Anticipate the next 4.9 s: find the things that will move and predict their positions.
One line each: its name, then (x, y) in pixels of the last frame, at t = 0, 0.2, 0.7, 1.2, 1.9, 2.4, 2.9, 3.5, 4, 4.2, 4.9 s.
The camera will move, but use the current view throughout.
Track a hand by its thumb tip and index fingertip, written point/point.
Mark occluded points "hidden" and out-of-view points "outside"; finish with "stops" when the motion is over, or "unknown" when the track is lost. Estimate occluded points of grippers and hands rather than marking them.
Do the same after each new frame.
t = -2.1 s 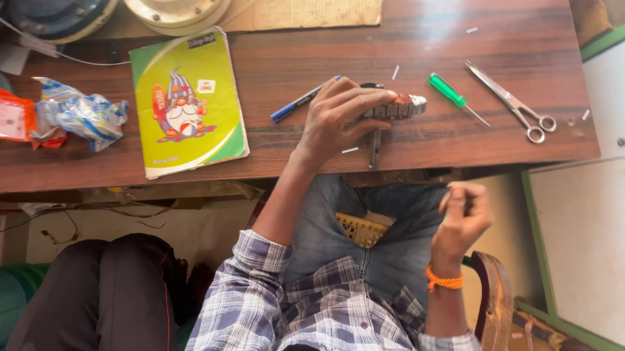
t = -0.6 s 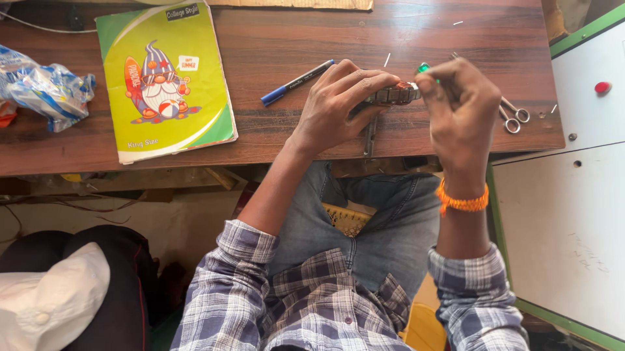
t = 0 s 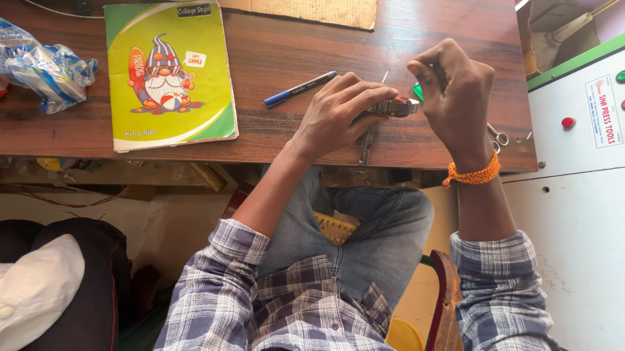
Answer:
left hand: (384, 122)/(394, 90) (384, 118)/(383, 62) (391, 93)/(394, 1) (368, 89)/(395, 9) (385, 122)/(385, 92) (397, 117)/(392, 66) (387, 97)/outside (386, 112)/(401, 72) (399, 120)/(398, 94) (395, 118)/(393, 92) (381, 119)/(390, 91)
right hand: (413, 61)/(422, 69) (402, 53)/(409, 56) (403, 68)/(409, 69) (370, 115)/(375, 122) (410, 110)/(415, 110) (401, 82)/(410, 81) (388, 88)/(400, 90) (395, 122)/(400, 130) (414, 90)/(420, 89) (418, 101)/(425, 100) (418, 110)/(424, 110)

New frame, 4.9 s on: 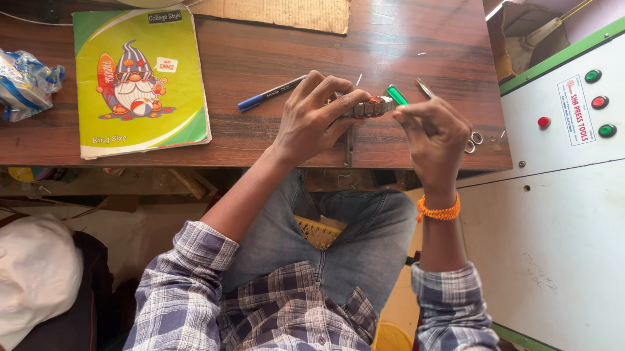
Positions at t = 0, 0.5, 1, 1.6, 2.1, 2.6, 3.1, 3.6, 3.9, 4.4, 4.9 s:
copper-wound fan motor stator with shaft: (359, 109) (358, 111) (349, 92) (340, 91) (330, 88) (336, 88) (331, 91) (334, 108) (340, 105) (346, 104) (332, 97)
left hand: (360, 122)/(366, 94) (358, 123)/(367, 94) (354, 107)/(363, 76) (347, 90)/(350, 63) (338, 82)/(345, 68) (339, 80)/(343, 68) (334, 104)/(346, 75) (328, 124)/(344, 95) (336, 120)/(349, 92) (367, 81)/(352, 9) (342, 87)/(347, 1)
right hand: (395, 112)/(401, 111) (376, 87)/(377, 86) (364, 70)/(365, 73) (366, 76)/(365, 82) (359, 79)/(354, 88) (372, 82)/(365, 89) (369, 80)/(361, 90) (360, 96)/(360, 97) (376, 81)/(378, 79) (365, 49)/(371, 46) (340, 105)/(345, 102)

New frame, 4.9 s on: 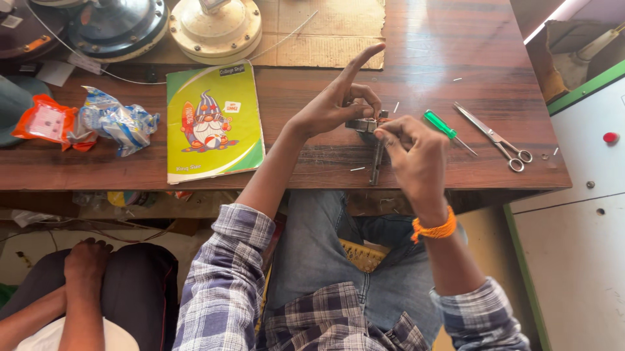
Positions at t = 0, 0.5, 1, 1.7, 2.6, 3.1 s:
copper-wound fan motor stator with shaft: (371, 125) (387, 125) (382, 127) (382, 127) (394, 132) (392, 130)
left hand: (380, 115)/(382, 41) (411, 122)/(422, 37) (387, 188)/(406, 167) (380, 143)/(376, 114) (394, 144)/(398, 116) (411, 116)/(399, 43)
right hand: (379, 131)/(383, 128) (415, 132)/(419, 125) (398, 173)/(387, 152) (395, 162)/(388, 164) (415, 94)/(418, 92) (405, 91)/(409, 87)

